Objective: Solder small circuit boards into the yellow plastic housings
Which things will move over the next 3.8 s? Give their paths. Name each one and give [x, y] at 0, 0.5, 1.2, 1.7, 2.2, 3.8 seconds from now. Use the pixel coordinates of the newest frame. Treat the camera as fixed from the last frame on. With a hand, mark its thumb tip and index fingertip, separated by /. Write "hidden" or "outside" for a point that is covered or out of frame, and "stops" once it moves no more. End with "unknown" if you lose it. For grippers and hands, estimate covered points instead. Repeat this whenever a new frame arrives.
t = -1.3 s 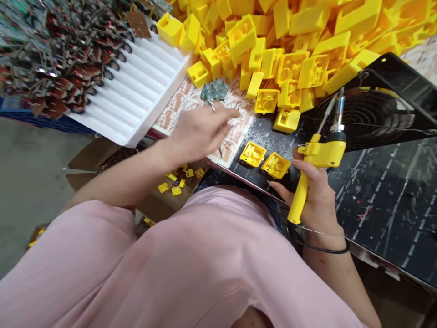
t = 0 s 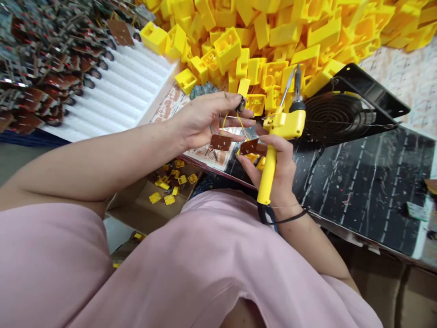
yellow soldering gun: [285, 126] [278, 116] [305, 135] [296, 144] [300, 178] [289, 185]
yellow plastic housing: [262, 164] [262, 164] [262, 164] [268, 163] stops
small wired circuit board: [250, 147] [247, 143] [233, 151] [223, 149] [230, 148] [230, 153]
small wired circuit board: [221, 142] [181, 110] stops
left hand: [238, 96]/[243, 108] [218, 137]/[224, 137] [248, 140]/[246, 144] [233, 151]/[233, 154] [236, 149]/[233, 152] [236, 153]/[234, 157]
right hand: [240, 160]/[262, 139] [235, 153]/[252, 130] [240, 172]/[271, 139] [258, 171]/[266, 158] [291, 191]/[311, 178] [286, 194]/[297, 188]

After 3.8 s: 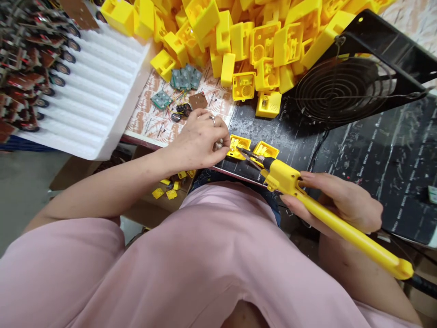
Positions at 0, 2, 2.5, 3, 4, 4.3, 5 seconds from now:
yellow soldering gun: [282, 178] [283, 133] [276, 127] [325, 167] [280, 176] [291, 176] [280, 183]
yellow plastic housing: [266, 153] [246, 150] [240, 145] [239, 149] stops
small wired circuit board: [197, 101] hidden [185, 31] [216, 134] hidden hidden [217, 140]
left hand: [225, 145]/[224, 149] [212, 106]/[213, 111] outside [224, 138]/[228, 140] [229, 138]/[229, 137] [228, 138]/[228, 137] [221, 145]/[221, 147]
right hand: [280, 188]/[290, 182] [247, 164]/[252, 145] [238, 158]/[244, 140] [323, 198]/[348, 156] [276, 186]/[289, 194] [285, 186]/[295, 193] [274, 196]/[294, 188]

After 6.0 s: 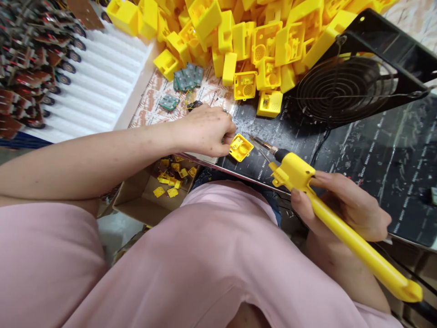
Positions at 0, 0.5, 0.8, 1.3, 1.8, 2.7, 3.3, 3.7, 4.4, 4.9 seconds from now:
yellow soldering gun: [295, 173] [333, 160] [366, 148] [284, 69] [289, 131] [262, 129] [324, 157] [297, 177] [274, 177] [289, 177]
yellow plastic housing: [240, 148] [240, 148] [206, 166] hidden hidden hidden hidden hidden hidden hidden
yellow plastic housing: [245, 85] [245, 85] [245, 85] [240, 102] [240, 138] [238, 151] stops
yellow plastic housing: [270, 104] [270, 104] [270, 104] [263, 102] [259, 159] [266, 153] [271, 148] stops
small wired circuit board: [169, 103] [169, 103] [169, 103] [169, 103] [180, 117] [197, 140] hidden hidden hidden hidden
left hand: [223, 144]/[220, 145] [224, 149]/[240, 134] [209, 170]/[224, 166] [237, 108]/[248, 89] [182, 101]/[188, 108] [208, 139]/[208, 128] [219, 141]/[218, 145] [226, 147]/[224, 153] stops

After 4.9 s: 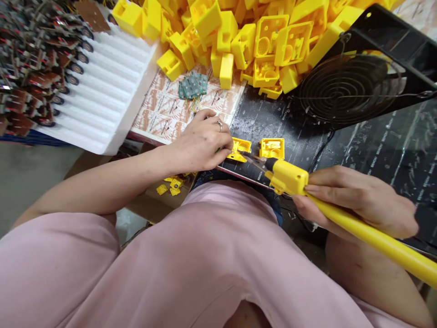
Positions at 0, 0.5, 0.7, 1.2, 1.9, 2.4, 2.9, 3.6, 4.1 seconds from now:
yellow soldering gun: [288, 179] [298, 176] [294, 174] [292, 172] [285, 172] [271, 173] [304, 165] [296, 100] [234, 114]
yellow plastic housing: [272, 149] [272, 149] [272, 149] [272, 149] [272, 149] [272, 149] [272, 149] [258, 128] hidden
left hand: [229, 146]/[224, 152] [230, 145]/[224, 151] [230, 145]/[224, 151] [230, 148]/[229, 145] [226, 139]/[227, 143] [230, 138]/[229, 144] [230, 137]/[227, 144] [187, 110]/[203, 108] [195, 105]/[199, 117]
right hand: [295, 193]/[298, 196] [299, 194]/[303, 190] [292, 184]/[308, 171] [291, 184]/[319, 166] [284, 187]/[311, 174] [267, 186]/[280, 193] [296, 197]/[347, 157] [260, 147]/[258, 129] [221, 143]/[220, 131]

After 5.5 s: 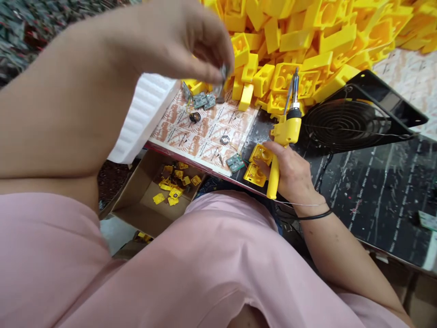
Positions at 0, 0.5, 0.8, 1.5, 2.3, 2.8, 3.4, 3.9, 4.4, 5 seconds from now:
yellow soldering gun: [286, 132] [330, 161] [338, 175] [321, 188] [296, 190] [315, 191] [313, 185] [311, 184] [296, 182] [321, 179]
small wired circuit board: [221, 82] [232, 139] [234, 143] [241, 152] hidden hidden [237, 145] hidden hidden hidden
left hand: [228, 90]/[232, 85] [232, 114]/[228, 114] [245, 127]/[240, 127] [248, 154]/[245, 158] [251, 155]/[244, 157] [251, 153]/[244, 155] [248, 144]/[245, 143] [255, 148]/[253, 151] [255, 149]/[252, 152] [255, 139]/[252, 139]
right hand: [259, 161]/[260, 145] [293, 185]/[299, 166] [314, 194]/[373, 163] [312, 200]/[356, 188] [293, 201]/[307, 208] [314, 205]/[329, 199] [309, 196]/[345, 184] [304, 193]/[331, 187] [291, 191]/[308, 199] [315, 190]/[352, 182]

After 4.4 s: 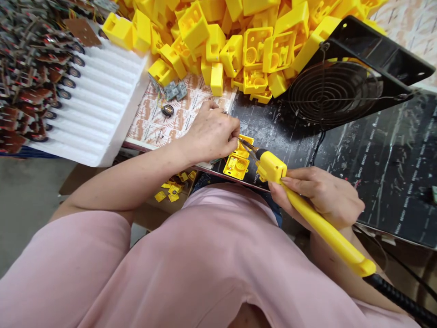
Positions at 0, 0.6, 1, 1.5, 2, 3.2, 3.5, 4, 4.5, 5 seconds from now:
yellow soldering gun: [272, 169] [300, 163] [310, 162] [325, 161] [331, 144] [291, 134] [287, 131] [318, 118] [280, 108] [282, 97]
yellow plastic housing: [236, 166] [236, 166] [201, 178] hidden hidden hidden hidden hidden hidden hidden
yellow plastic housing: [244, 146] [244, 146] [210, 159] hidden hidden hidden hidden hidden hidden hidden
yellow plastic housing: hidden hidden hidden hidden [230, 140] [220, 144] [222, 148] stops
yellow plastic housing: hidden hidden hidden hidden [234, 109] [236, 111] [236, 109] [268, 134] [259, 129] [259, 131]
left hand: [233, 137]/[233, 141] [230, 127]/[230, 127] [204, 188]/[218, 172] [229, 76]/[230, 32] [232, 141]/[235, 113] [221, 158]/[221, 137] [228, 119]/[228, 97] [258, 114]/[276, 113] [231, 120]/[226, 119] [226, 118]/[229, 111]
right hand: [268, 179]/[283, 187] [296, 175]/[329, 162] unknown

